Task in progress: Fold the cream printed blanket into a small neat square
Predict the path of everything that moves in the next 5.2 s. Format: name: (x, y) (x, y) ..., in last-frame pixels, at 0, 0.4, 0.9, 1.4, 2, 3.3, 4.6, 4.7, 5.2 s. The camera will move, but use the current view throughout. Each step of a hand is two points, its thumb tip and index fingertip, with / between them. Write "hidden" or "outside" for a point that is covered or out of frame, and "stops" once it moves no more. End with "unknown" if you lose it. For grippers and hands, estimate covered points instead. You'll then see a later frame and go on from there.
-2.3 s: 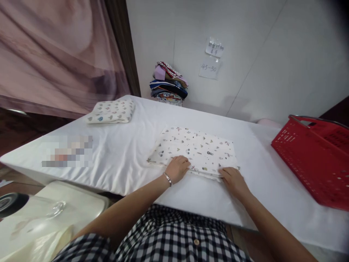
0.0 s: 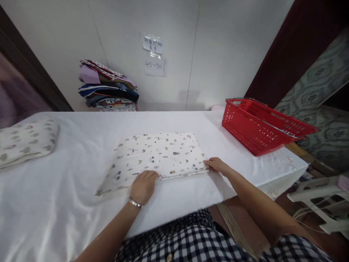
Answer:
cream printed blanket: (157, 157) (157, 157) (157, 157) (156, 158) (156, 157) (156, 157) (167, 158) stops
left hand: (152, 179)/(159, 175) (152, 179)/(158, 175) (151, 179)/(158, 175) (151, 179)/(158, 175) (152, 179)/(158, 175) (150, 179)/(156, 177) (141, 187)/(145, 182) (127, 186)/(130, 180) (112, 190)/(109, 185)
right hand: (203, 162)/(208, 166) (203, 163)/(210, 167) (204, 160)/(210, 165) (203, 165)/(211, 168) (203, 167)/(209, 169) (207, 169)/(209, 168) (207, 178)/(202, 172) (207, 177)/(202, 172) (210, 170)/(204, 167)

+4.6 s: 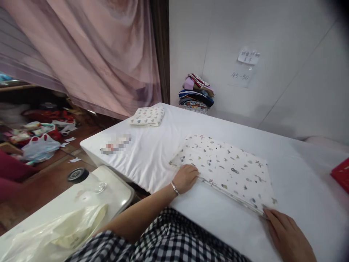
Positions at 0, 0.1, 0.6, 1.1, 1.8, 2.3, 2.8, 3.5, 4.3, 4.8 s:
cream printed blanket: (225, 166) (226, 166) (223, 167) (223, 168) (221, 166) (217, 166) (217, 166) (216, 166) (216, 167) (219, 167)
left hand: (196, 175)/(200, 174) (188, 168)/(190, 165) (177, 164)/(176, 159) (174, 167)/(176, 164) (192, 161)/(190, 151) (193, 166)/(192, 155) stops
right hand: (269, 223)/(263, 211) (270, 223)/(263, 210) (278, 219)/(267, 207) (280, 225)/(270, 214) (257, 185)/(253, 174) (262, 166)/(259, 163) unknown

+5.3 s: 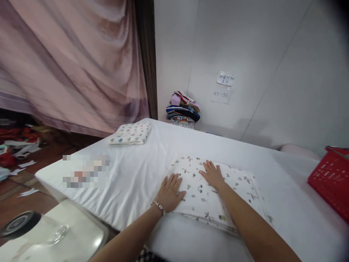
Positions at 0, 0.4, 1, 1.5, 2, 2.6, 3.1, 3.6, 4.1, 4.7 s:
left hand: (184, 192)/(182, 179) (185, 192)/(182, 179) (187, 161)/(183, 155) (186, 162)/(182, 155) (191, 187)/(188, 173) (191, 187)/(188, 173) (198, 210)/(197, 194) (194, 212)/(196, 206) (192, 211)/(196, 208) (193, 215)/(197, 208)
right hand: (201, 171)/(204, 163) (192, 185)/(195, 174) (193, 193)/(196, 181) (193, 193)/(195, 181) (193, 192)/(195, 180) (231, 231)/(230, 212) outside/(297, 244) (289, 240)/(283, 245) (283, 235)/(282, 242) (279, 237)/(281, 244)

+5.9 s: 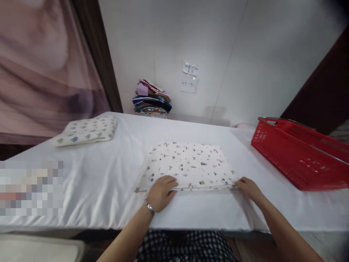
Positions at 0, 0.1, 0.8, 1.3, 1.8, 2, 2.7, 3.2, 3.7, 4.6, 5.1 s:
cream printed blanket: (187, 165) (187, 166) (194, 166) (193, 168) (192, 167) (192, 167) (193, 168) (193, 168) (193, 168) (190, 167) (190, 167)
left hand: (174, 191)/(179, 185) (174, 192)/(179, 186) (176, 198)/(181, 188) (140, 197)/(136, 186) (139, 197)/(140, 182) (139, 196)/(138, 182) (139, 194)/(133, 181) (137, 196)/(132, 182) (139, 189)/(135, 181) (135, 194)/(137, 180) (135, 196)/(138, 181)
right hand: (237, 182)/(237, 186) (236, 183)/(237, 185) (237, 183)/(238, 179) (198, 186)/(195, 177) (193, 191)/(189, 179) (189, 193)/(185, 179) (146, 191)/(139, 188) (147, 190)/(140, 190) (146, 195)/(141, 196) (189, 182)/(189, 189) (150, 183)/(148, 172)

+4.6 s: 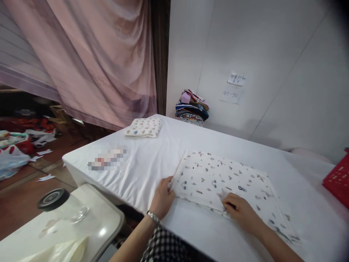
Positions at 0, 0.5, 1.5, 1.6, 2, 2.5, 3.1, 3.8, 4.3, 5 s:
cream printed blanket: (228, 186) (228, 185) (227, 184) (227, 184) (226, 185) (221, 182) (219, 182) (221, 182) (227, 184) (231, 189)
left hand: (171, 192)/(174, 178) (171, 193)/(174, 180) (172, 193)/(179, 185) (172, 193)/(179, 185) (172, 193)/(179, 185) (172, 189)/(178, 184) (173, 188)/(175, 183) (173, 189)/(177, 184) (173, 189)/(177, 181) (173, 189)/(175, 180)
right hand: (225, 202)/(224, 210) (183, 186)/(182, 174) (188, 158)/(192, 151) (185, 158)/(189, 151) (187, 159)/(190, 152) (214, 163)/(218, 158) (241, 171)/(243, 166) (245, 179)/(247, 172) (226, 200)/(225, 186) (209, 213)/(205, 194)

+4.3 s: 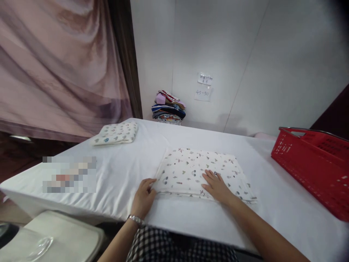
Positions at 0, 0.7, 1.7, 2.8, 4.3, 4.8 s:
cream printed blanket: (202, 172) (205, 176) (207, 176) (204, 174) (196, 178) (198, 177)
left hand: (152, 190)/(156, 182) (152, 190)/(154, 181) (161, 193)/(164, 191) (177, 157)/(173, 151) unknown
right hand: (203, 186)/(202, 175) (188, 202)/(184, 186) (187, 208)/(181, 193) (194, 180)/(194, 170) (221, 158)/(225, 154) (197, 155)/(199, 150)

